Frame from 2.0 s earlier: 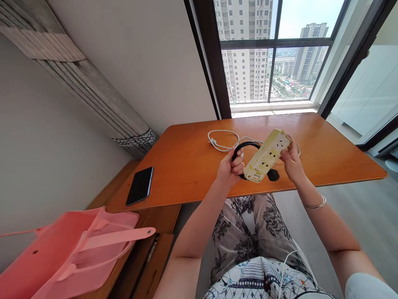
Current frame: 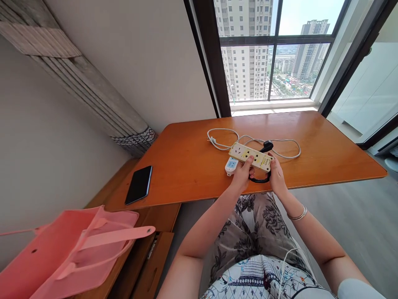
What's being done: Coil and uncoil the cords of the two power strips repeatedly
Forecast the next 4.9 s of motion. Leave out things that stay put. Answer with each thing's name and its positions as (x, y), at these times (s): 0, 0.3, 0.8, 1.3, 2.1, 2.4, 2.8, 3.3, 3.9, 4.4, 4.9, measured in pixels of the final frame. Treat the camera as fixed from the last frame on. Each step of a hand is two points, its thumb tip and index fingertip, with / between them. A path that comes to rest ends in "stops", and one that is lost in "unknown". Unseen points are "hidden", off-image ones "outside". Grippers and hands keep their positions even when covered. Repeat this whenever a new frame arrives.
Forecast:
yellow power strip with black cord: (251, 157) (252, 157) (263, 143) (290, 120) (293, 123) stops
white power strip with blue sockets and white cord: (233, 164) (233, 164) (233, 164) (233, 164) (233, 164) (233, 164) (233, 164) (233, 164) (237, 172) (243, 183) (230, 165)
left hand: (257, 155)/(251, 159) (259, 155)/(252, 158) (260, 149)/(259, 151) (259, 163)/(259, 162) (261, 170)/(261, 170) (261, 171)/(262, 172) (261, 172)/(262, 174) (261, 172)/(262, 173) (242, 151)/(242, 142) (243, 144)/(245, 151) (217, 130)/(222, 126)
right hand: (272, 158)/(267, 153) (266, 159)/(265, 155) (276, 145)/(273, 145) (300, 121)/(298, 123) (303, 123)/(309, 123) (295, 133)/(296, 131) (301, 134)/(300, 135) (291, 132)/(288, 130) (273, 154)/(268, 149) (280, 136)/(275, 129) (280, 152)/(279, 148)

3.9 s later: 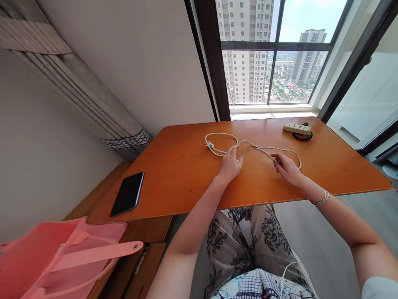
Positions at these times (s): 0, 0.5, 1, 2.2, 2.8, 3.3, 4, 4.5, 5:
white power strip with blue sockets and white cord: (237, 182) (243, 196) (230, 175) (242, 225) (245, 221) (247, 225) (227, 203) (234, 189) (250, 218)
left hand: (242, 159)/(242, 148) (244, 153)/(245, 161) (216, 138)/(222, 134) (250, 172)/(254, 186) (251, 165)/(250, 179) (237, 156)/(234, 172) (167, 148)/(190, 167) (217, 162)/(221, 171) (246, 167)/(257, 168)
right hand: (274, 162)/(269, 157) (283, 144)/(278, 137) (282, 161)/(282, 157) (272, 163)/(261, 165) (265, 156)/(256, 159) (268, 157)/(256, 160) (266, 170)/(259, 162) (255, 186)/(249, 182) (241, 181)/(243, 167)

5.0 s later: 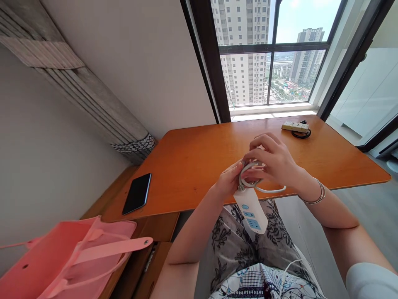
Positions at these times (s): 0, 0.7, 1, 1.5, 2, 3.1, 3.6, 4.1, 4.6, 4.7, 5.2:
white power strip with blue sockets and white cord: (251, 209) (244, 212) (246, 212) (248, 212) (248, 212) (248, 211) (248, 209) (246, 212) (247, 212) (246, 206) (234, 198)
left hand: (245, 162)/(255, 163) (236, 161)/(238, 174) (232, 153)/(231, 170) (234, 152)/(234, 170) (239, 152)/(240, 172) (242, 155)/(241, 169) (243, 156)/(242, 170) (236, 152)/(233, 170) (224, 148)/(228, 169) (213, 146)/(222, 166) (176, 147)/(197, 166)
right hand: (240, 174)/(242, 162) (251, 156)/(250, 155) (253, 163)/(251, 158) (260, 151)/(258, 161) (265, 147)/(267, 165) (260, 153)/(256, 157) (263, 146)/(256, 159) (261, 155)/(256, 158) (258, 163)/(251, 168) (254, 175)/(249, 176) (266, 169)/(262, 168)

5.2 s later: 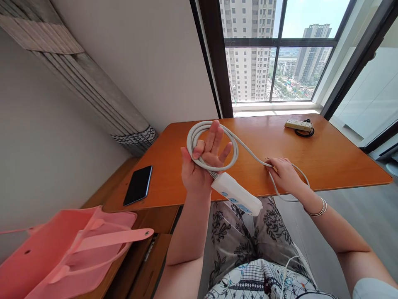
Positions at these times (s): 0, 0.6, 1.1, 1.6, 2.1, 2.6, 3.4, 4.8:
white power strip with blue sockets and white cord: (236, 194) (238, 194) (245, 189) (241, 181) (242, 186) (248, 225) (241, 225) (249, 212)
left hand: (180, 139)/(201, 160) (188, 140)/(208, 162) (235, 164)/(239, 171) (245, 161)/(241, 161) (242, 156)/(243, 157) (254, 164)/(252, 180) (241, 156)/(241, 171) (236, 150)/(238, 167)
right hand: (268, 166)/(264, 165) (263, 174)/(256, 168) (258, 179)/(253, 178) (262, 171)/(266, 174) (260, 185)/(256, 185) (257, 161)/(249, 155) (269, 154)/(266, 161) (271, 157)/(265, 165)

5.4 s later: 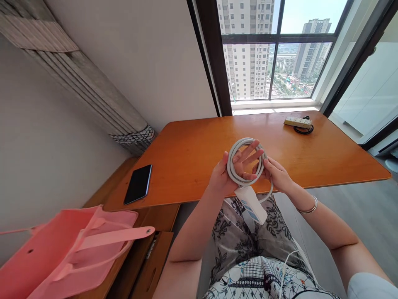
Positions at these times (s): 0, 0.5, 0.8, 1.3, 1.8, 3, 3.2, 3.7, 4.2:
white power strip with blue sockets and white cord: (251, 204) (238, 180) (237, 175) (246, 183) (235, 210) (242, 222) (246, 225) (243, 217) (248, 200)
left hand: (230, 146)/(234, 165) (177, 132)/(199, 143) (196, 131)/(211, 151) (240, 156)/(247, 164) (257, 177)/(268, 182) (225, 153)/(229, 174) (234, 156)/(237, 177) (235, 161)/(238, 174) (245, 162)/(246, 172)
right hand: (263, 158)/(253, 161) (271, 169)/(268, 157) (268, 171)/(260, 164) (249, 181)/(245, 187) (261, 173)/(257, 161) (260, 162)/(262, 166) (258, 156)/(259, 162) (276, 148)/(253, 170) (255, 171)/(259, 155)

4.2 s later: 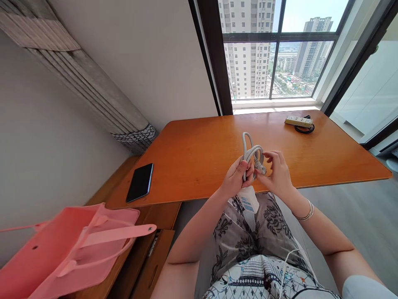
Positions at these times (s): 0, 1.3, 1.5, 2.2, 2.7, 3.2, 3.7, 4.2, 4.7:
white power strip with blue sockets and white cord: (249, 199) (252, 215) (255, 214) (255, 199) (258, 181) (266, 168) (266, 166) (270, 172) (272, 169)
left hand: (246, 160)/(246, 170) (240, 161)/(242, 174) (241, 160)/(243, 172) (226, 145)/(233, 155) (213, 138)/(222, 153) (223, 140)/(228, 161) (230, 147)/(233, 166) (245, 146)/(251, 166) (256, 156)/(257, 169)
right hand: (255, 169)/(260, 153) (270, 146)/(262, 165) (269, 145)/(263, 163) (265, 167)/(260, 160) (262, 190)/(262, 182) (281, 170)/(264, 151) (278, 158)/(264, 154) (271, 163)/(263, 158) (269, 160)/(266, 157)

